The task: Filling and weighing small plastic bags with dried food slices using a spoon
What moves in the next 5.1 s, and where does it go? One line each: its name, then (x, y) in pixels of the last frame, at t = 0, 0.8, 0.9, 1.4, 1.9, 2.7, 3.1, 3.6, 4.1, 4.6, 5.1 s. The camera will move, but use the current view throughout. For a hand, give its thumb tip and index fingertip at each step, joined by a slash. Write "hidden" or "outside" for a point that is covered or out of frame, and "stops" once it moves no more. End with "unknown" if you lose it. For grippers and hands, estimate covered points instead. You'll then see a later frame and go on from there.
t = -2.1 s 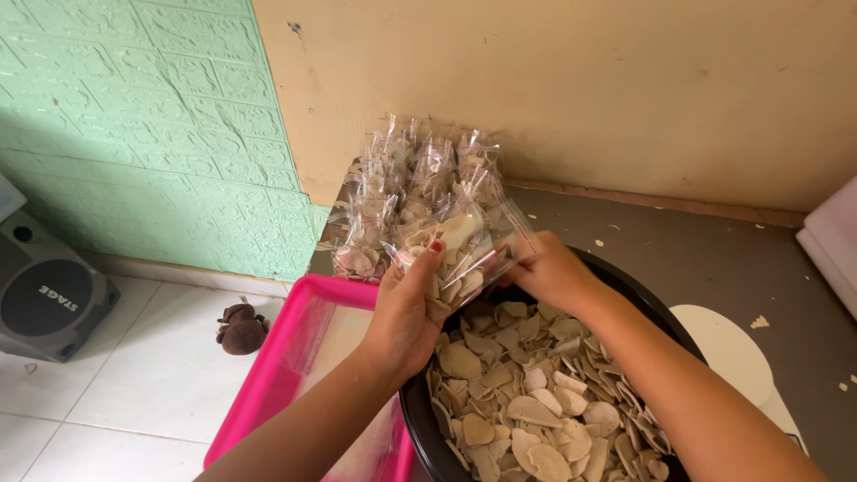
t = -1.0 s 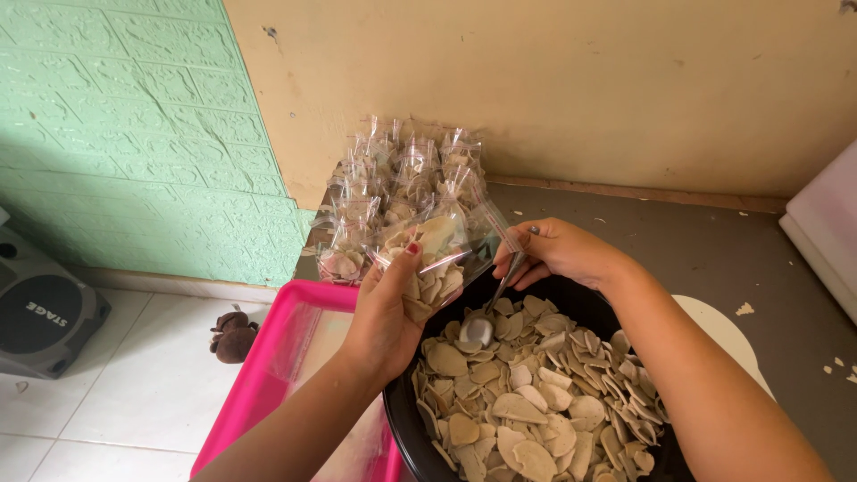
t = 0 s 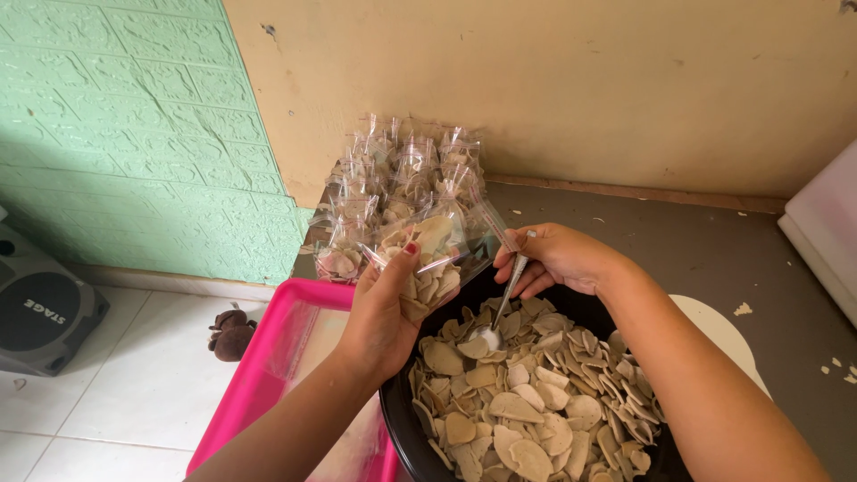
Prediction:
metal spoon: (505, 300) (507, 308) (506, 307) (501, 305) (498, 307) (500, 310) (495, 310) (501, 292) (504, 295) (496, 285) (485, 293)
left hand: (414, 251)/(421, 241) (412, 246)/(423, 237) (413, 245)/(424, 236) (413, 245)/(424, 236) (400, 240)/(426, 235) stops
right hand: (501, 230)/(497, 261) (501, 241)/(498, 267) (502, 239)/(498, 266) (500, 242)/(495, 267) (497, 243)/(494, 266) (496, 246)/(494, 272) (491, 250)/(489, 275) (514, 218)/(507, 245) (513, 232)/(509, 257) (511, 220)/(504, 241) (501, 237)/(487, 246)

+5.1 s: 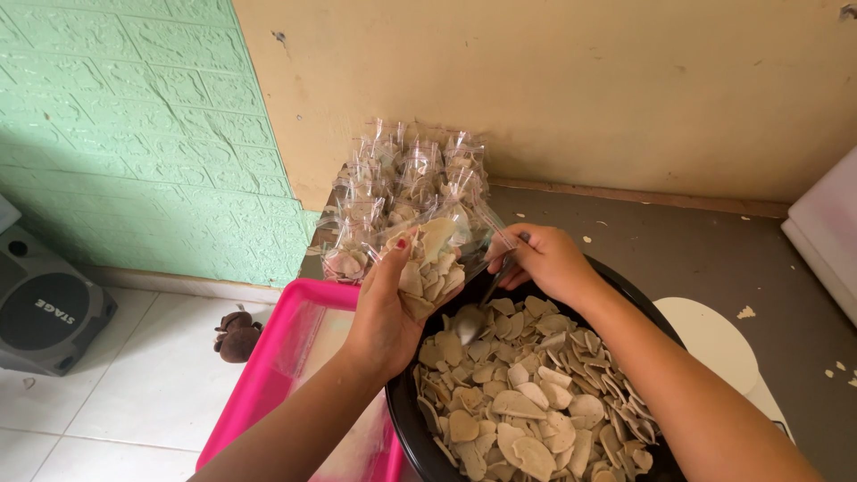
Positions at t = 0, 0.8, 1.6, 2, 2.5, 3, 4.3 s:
metal spoon: (489, 293) (493, 300) (491, 301) (492, 303) (495, 295) (567, 222) (571, 223)
right hand: (505, 238)/(491, 247) (506, 233)/(497, 256) (494, 246)/(493, 271) (499, 242)/(494, 270) (511, 225)/(505, 253) (618, 151)/(595, 177) (586, 134)/(552, 158)

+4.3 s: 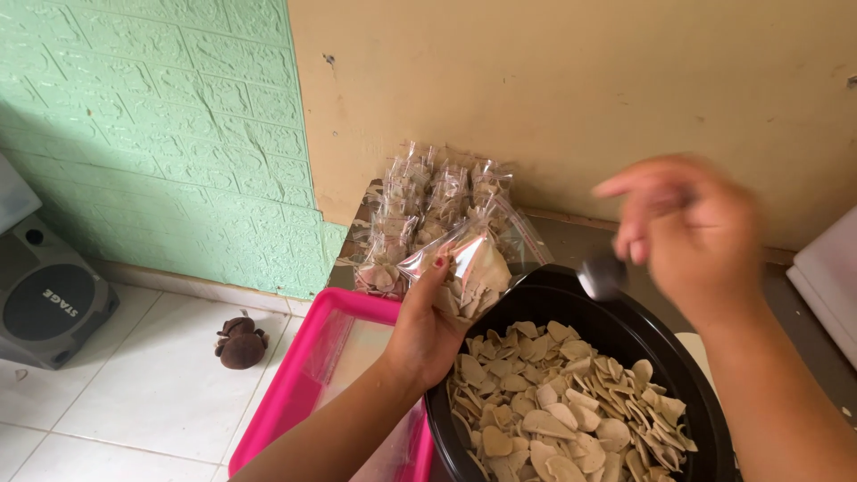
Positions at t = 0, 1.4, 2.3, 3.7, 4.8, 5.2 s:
clear plastic bag of dried slices: (471, 268) (734, 363) (727, 388) (727, 340) (525, 190) (527, 194)
left hand: (447, 263)/(462, 251) (433, 263)/(459, 265) (426, 264)/(451, 264) (501, 393)/(509, 392) (502, 403)/(518, 398) (504, 400)/(517, 400)
right hand: (645, 176)/(608, 194) (776, 367)/(781, 372) (809, 448)/(835, 455) (758, 341)/(751, 345) (551, 184)/(541, 185) (556, 191)/(539, 180)

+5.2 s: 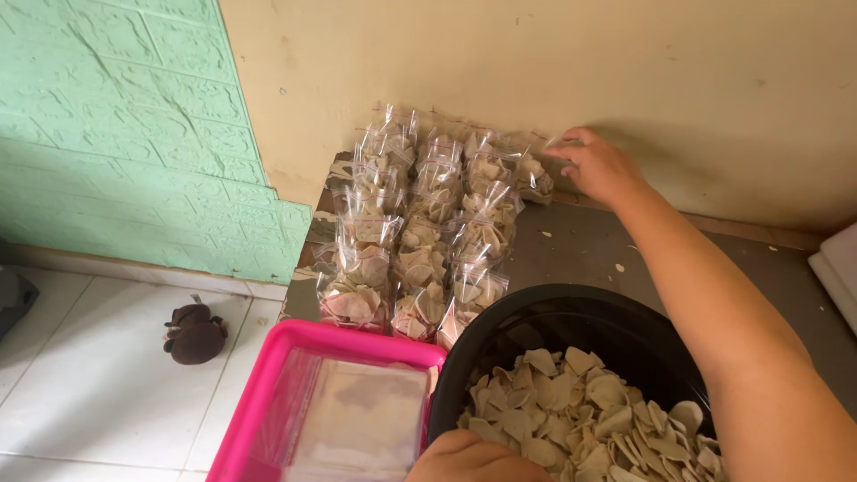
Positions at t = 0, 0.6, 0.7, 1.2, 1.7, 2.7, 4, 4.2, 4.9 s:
metal spoon: hidden hidden hidden (719, 343) (726, 345) (722, 344) (722, 344) (730, 346) (802, 239)
clear plastic bag: hidden hidden hidden hidden (338, 394) (333, 388) (335, 379) (379, 355) outside
left hand: outside outside outside (302, 359)/(294, 340) (304, 373)/(288, 370) (291, 381)/(293, 364) (283, 348)/(274, 297) (327, 359)/(349, 295) (570, 463)/(592, 441)
right hand: (567, 171)/(547, 155) (569, 255)/(558, 244) (575, 285)/(565, 266) (590, 286)/(588, 286) (593, 294)/(590, 290) (592, 293)/(582, 284) (590, 292)/(582, 285) (593, 296)/(585, 288) outside

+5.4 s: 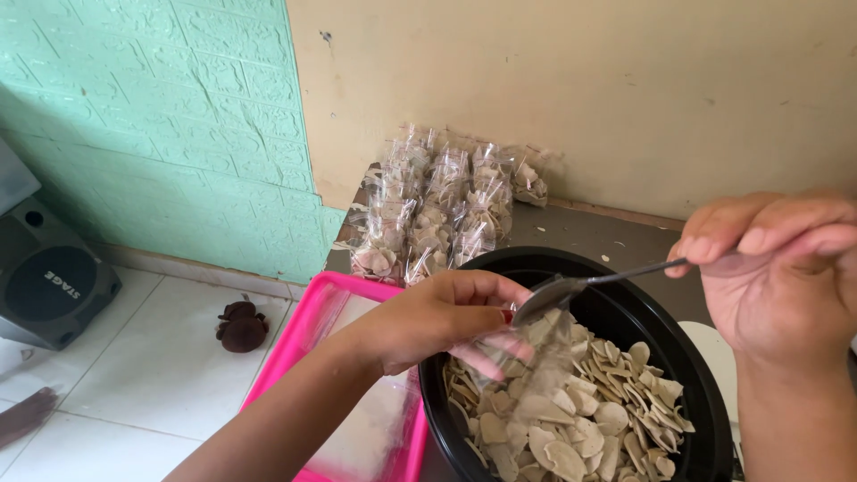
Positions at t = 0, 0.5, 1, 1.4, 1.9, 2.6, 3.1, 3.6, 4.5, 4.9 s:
metal spoon: (603, 280) (612, 318) (637, 238) (576, 265) (543, 316) (530, 224) (529, 237) (520, 251) stops
clear plastic bag: (529, 359) (522, 335) (499, 322) (500, 330) (507, 337) (500, 238) (502, 248) (502, 260) stops
left hand: (512, 319)/(541, 314) (502, 312)/(535, 302) (487, 284)/(486, 309) (498, 307)/(475, 303) (512, 304)/(491, 298) (429, 251)/(480, 236) (450, 257)/(461, 236) (449, 253)/(486, 243) stops
right hand: (814, 235)/(752, 249) (746, 227)/(687, 257) outside/(820, 188) (821, 225)/(747, 228) (618, 222)/(569, 241) (622, 180)/(588, 188) (623, 190)/(585, 211) (611, 208)/(573, 226) (595, 198)/(567, 205) (587, 205)/(568, 205)

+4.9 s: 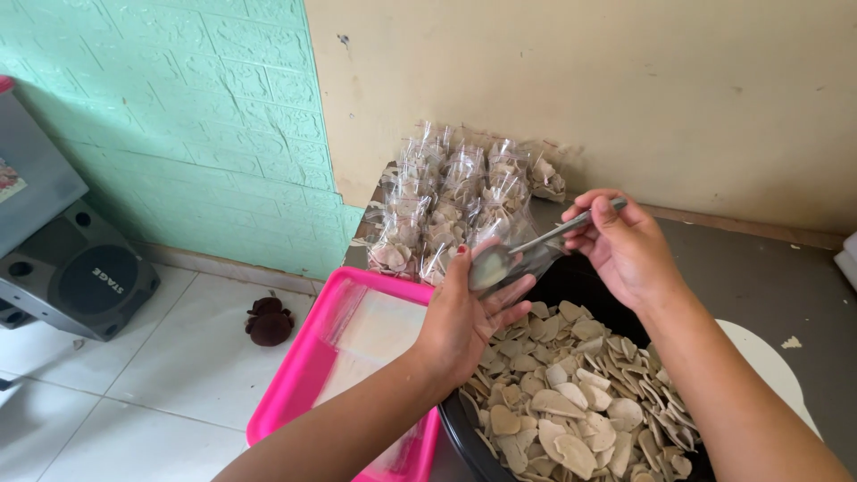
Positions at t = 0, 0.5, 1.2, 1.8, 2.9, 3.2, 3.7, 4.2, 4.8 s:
metal spoon: (533, 244) (607, 222) (550, 287) (532, 281) (557, 269) (597, 252) (616, 212) (572, 220) (562, 270)
clear plastic bag: (509, 254) (503, 258) (502, 257) (505, 255) (504, 257) (499, 259) (517, 266) (515, 275) (502, 265)
left hand: (465, 252)/(499, 240) (459, 251)/(493, 242) (450, 253)/(486, 243) (449, 251)/(487, 243) (449, 255)/(482, 241) (450, 251)/(478, 241) (473, 254)/(503, 245) (465, 249)/(504, 244) (452, 244)/(489, 239)
right hand: (601, 199)/(582, 200) (688, 180)/(663, 182) (549, 260)/(535, 257) (547, 244)/(531, 253) (585, 217)/(567, 229) (637, 196)/(614, 206) (685, 159)/(655, 172) (642, 150)/(609, 159) (563, 226)/(556, 227)

